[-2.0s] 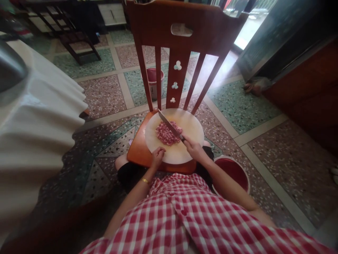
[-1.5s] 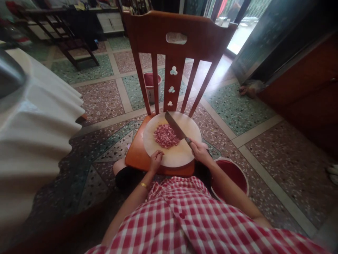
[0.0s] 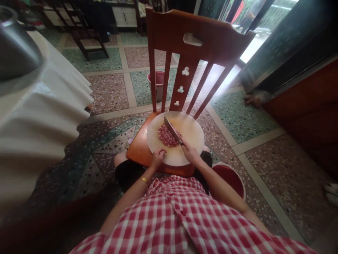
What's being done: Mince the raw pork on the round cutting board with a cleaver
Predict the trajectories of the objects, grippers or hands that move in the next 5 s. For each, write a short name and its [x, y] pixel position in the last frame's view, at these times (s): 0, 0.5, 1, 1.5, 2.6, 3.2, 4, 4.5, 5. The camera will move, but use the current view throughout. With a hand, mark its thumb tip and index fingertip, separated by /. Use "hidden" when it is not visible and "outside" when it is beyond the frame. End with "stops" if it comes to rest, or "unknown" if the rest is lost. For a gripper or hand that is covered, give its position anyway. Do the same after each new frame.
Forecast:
steel cleaver: [173, 131] [172, 124] [171, 114] [175, 129] [173, 118] [176, 121] hidden hidden [174, 127]
right hand: [183, 147]/[180, 138] [184, 145]/[181, 135] [183, 144]/[181, 134] [185, 144]/[183, 136] [185, 143]/[183, 133] [188, 143]/[186, 134] unknown

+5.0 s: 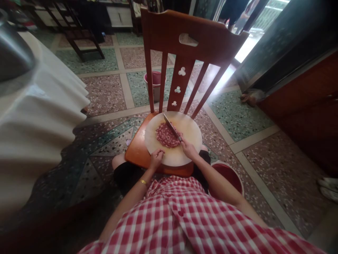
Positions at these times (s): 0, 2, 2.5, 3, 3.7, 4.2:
steel cleaver: [172, 128] hidden [167, 122] [169, 117] [184, 128] [167, 122]

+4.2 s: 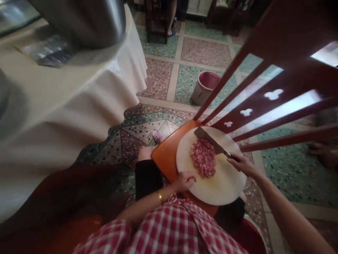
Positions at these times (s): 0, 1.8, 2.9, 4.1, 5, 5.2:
steel cleaver: [210, 140] hidden hidden [231, 146] [218, 159] [237, 148]
left hand: [192, 180]/[196, 183] [174, 123]/[175, 123] [177, 120]/[177, 123] [183, 156]/[188, 155] [202, 154]/[205, 150] [195, 157]/[197, 156]

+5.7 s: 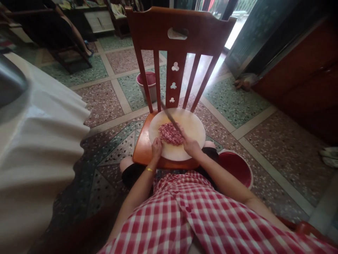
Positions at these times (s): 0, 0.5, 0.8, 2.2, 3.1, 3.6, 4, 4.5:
steel cleaver: [172, 120] [179, 131] [179, 122] [181, 125] [174, 126] [173, 120] [176, 116] [182, 106]
right hand: [183, 140]/[181, 130] [191, 146]/[188, 137] [189, 142]/[187, 133] [190, 142]/[189, 135] [185, 139]/[182, 132] [185, 137]/[183, 128] [188, 136]/[186, 126] [191, 134]/[191, 123]

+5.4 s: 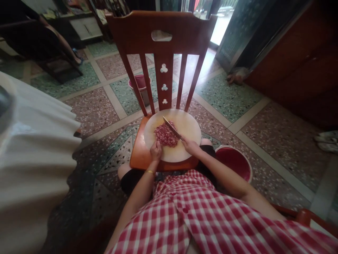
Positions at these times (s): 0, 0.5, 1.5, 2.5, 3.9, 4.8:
steel cleaver: [172, 128] [176, 129] [175, 135] [170, 123] [167, 126] [160, 120]
left hand: [158, 142]/[161, 145] [158, 142]/[161, 146] [157, 143]/[161, 146] [147, 136]/[150, 135] [156, 146]/[157, 143] [154, 146]/[155, 143]
right hand: [183, 140]/[181, 133] [188, 141]/[185, 136] [195, 146]/[191, 139] [184, 143]/[181, 133] [180, 144]/[177, 134] [178, 147]/[175, 136]

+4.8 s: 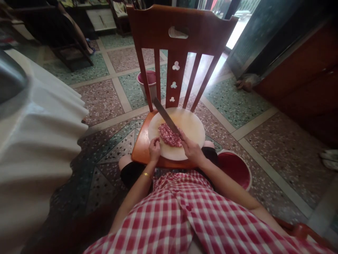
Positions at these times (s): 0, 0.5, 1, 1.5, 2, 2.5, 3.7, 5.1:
steel cleaver: [167, 117] [171, 132] [173, 130] [170, 122] [163, 125] [169, 136] [161, 151] [176, 130]
pile of minced raw pork: [171, 135] [171, 135] [171, 135] [171, 135] [171, 135] [171, 135] [171, 135] [174, 127]
left hand: [158, 142]/[159, 139] [158, 143]/[160, 140] [160, 143]/[162, 141] [159, 144]/[161, 142] [154, 144]/[156, 142] [154, 146]/[156, 145] [150, 141]/[146, 137] [165, 124]/[165, 123]
right hand: [182, 145]/[180, 134] [183, 147]/[181, 138] [184, 147]/[182, 137] [184, 147]/[182, 135] [181, 150]/[178, 139] [182, 150]/[179, 140] [177, 165]/[173, 155] [186, 140]/[186, 137]

